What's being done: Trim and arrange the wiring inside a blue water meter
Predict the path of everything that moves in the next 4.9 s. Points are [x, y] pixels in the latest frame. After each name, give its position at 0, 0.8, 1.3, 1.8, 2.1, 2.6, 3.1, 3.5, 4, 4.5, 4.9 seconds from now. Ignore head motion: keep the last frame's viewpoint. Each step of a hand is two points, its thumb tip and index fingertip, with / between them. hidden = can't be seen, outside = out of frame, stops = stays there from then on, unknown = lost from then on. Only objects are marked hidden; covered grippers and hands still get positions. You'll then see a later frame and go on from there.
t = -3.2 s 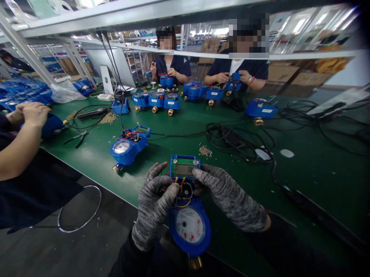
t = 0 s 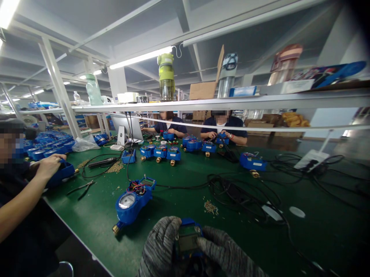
blue water meter: [188, 263] [190, 266] [193, 269] [197, 267] outside outside outside outside outside [199, 272] [200, 266]
left hand: [188, 254]/[177, 223] [193, 264]/[178, 221] [185, 252]/[179, 222] [183, 253]/[179, 223] [184, 256]/[179, 225] [187, 259]/[180, 225] [184, 257]/[179, 223] [183, 257]/[180, 223] [187, 258]/[182, 222] [182, 253]/[179, 222] [184, 252]/[180, 221]
right hand: [198, 237]/[192, 233] [207, 245]/[199, 241] [197, 238]/[191, 234] [199, 238]/[193, 242] [204, 248]/[197, 244] [201, 243]/[196, 235] [206, 254]/[198, 243] [203, 245]/[198, 240] [210, 260]/[199, 246] [213, 268]/[200, 246] [206, 238]/[197, 234]

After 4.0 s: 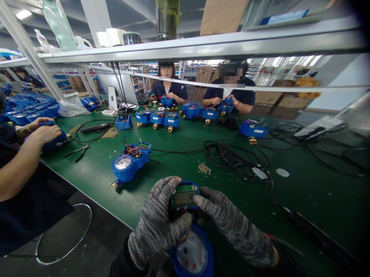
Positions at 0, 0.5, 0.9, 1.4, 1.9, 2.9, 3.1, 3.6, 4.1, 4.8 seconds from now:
blue water meter: [190, 235] [192, 219] [193, 216] [192, 217] [189, 217] [189, 221] [189, 221] [189, 224] [188, 225] [187, 237]
left hand: [181, 209]/[178, 181] [176, 205]/[175, 181] [178, 204]/[176, 180] [180, 204]/[177, 180] [179, 206]/[175, 181] [189, 218]/[180, 184] [187, 217]/[178, 184] [186, 215]/[177, 184] [186, 223]/[177, 186] [185, 220]/[178, 187]
right hand: [203, 210]/[193, 199] [205, 216]/[195, 199] [203, 195]/[193, 191] [207, 216]/[194, 198] [201, 216]/[193, 198] [199, 204]/[190, 199] [203, 218]/[193, 202] [200, 203]/[199, 178] [185, 216]/[187, 181] [172, 216]/[188, 182]

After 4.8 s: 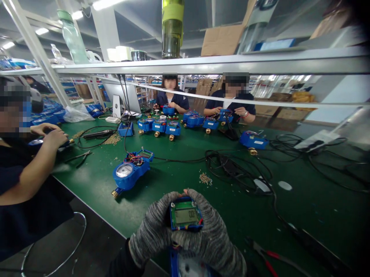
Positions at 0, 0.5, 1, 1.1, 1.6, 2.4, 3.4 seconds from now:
blue water meter: [188, 252] [189, 252] [184, 248] [184, 248] [174, 236] [179, 259] [184, 260]
left hand: [187, 234]/[179, 197] [187, 235]/[178, 195] [166, 218]/[166, 199] [169, 215]/[170, 204] [164, 220]/[165, 217] [168, 260]/[166, 226] [170, 241]/[170, 236]
right hand: [173, 229]/[189, 193] [179, 231]/[186, 194] [181, 228]/[188, 197] [181, 228]/[188, 197] [181, 227]/[189, 198] [179, 240]/[183, 201] [179, 231]/[182, 198]

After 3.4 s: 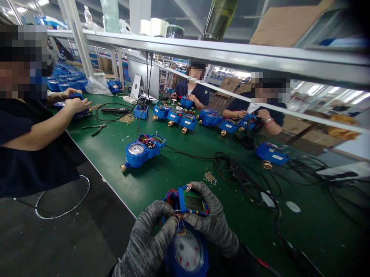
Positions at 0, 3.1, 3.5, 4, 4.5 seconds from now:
blue water meter: [185, 239] [184, 220] [185, 220] [185, 222] [186, 231]

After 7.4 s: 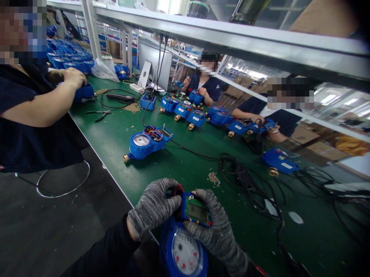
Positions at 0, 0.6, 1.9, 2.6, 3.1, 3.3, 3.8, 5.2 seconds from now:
blue water meter: [183, 237] [184, 238] [181, 216] [184, 236] [186, 241] [187, 239] [194, 243] [196, 240]
LCD circuit board in blue frame: [197, 210] [198, 210] [198, 209] [199, 211] [199, 212] [200, 211] [204, 214] [198, 210]
left hand: [180, 197]/[182, 191] [175, 198]/[175, 196] unknown
right hand: [188, 221]/[197, 195] [190, 219]/[198, 194] [187, 219]/[202, 195] [190, 218]/[199, 195] [191, 220]/[201, 195] [192, 222]/[201, 195] [195, 226]/[201, 195] [213, 237]/[209, 223]

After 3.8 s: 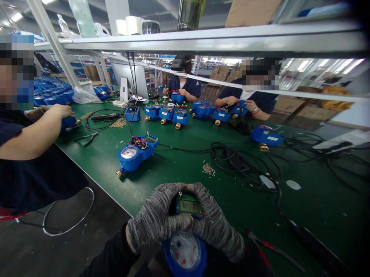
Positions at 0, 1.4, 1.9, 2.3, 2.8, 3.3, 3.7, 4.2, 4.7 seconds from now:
blue water meter: [184, 235] [187, 232] [188, 234] [191, 236] [192, 235] [191, 235] [193, 236] [191, 235] [190, 234]
left hand: [190, 220]/[185, 187] [188, 216]/[186, 188] [187, 215]/[188, 190] [187, 215]/[187, 187] [188, 214]/[189, 188] [188, 215]/[188, 189] [188, 213]/[189, 189] [182, 221]/[179, 187] [176, 223]/[189, 211]
right hand: [181, 219]/[185, 189] [203, 225]/[195, 212] [222, 226]/[217, 209] [216, 238]/[213, 216] [215, 214]/[211, 213] [214, 241]/[213, 215] [219, 225]/[215, 208] [200, 207]/[196, 194] [200, 206]/[198, 195]

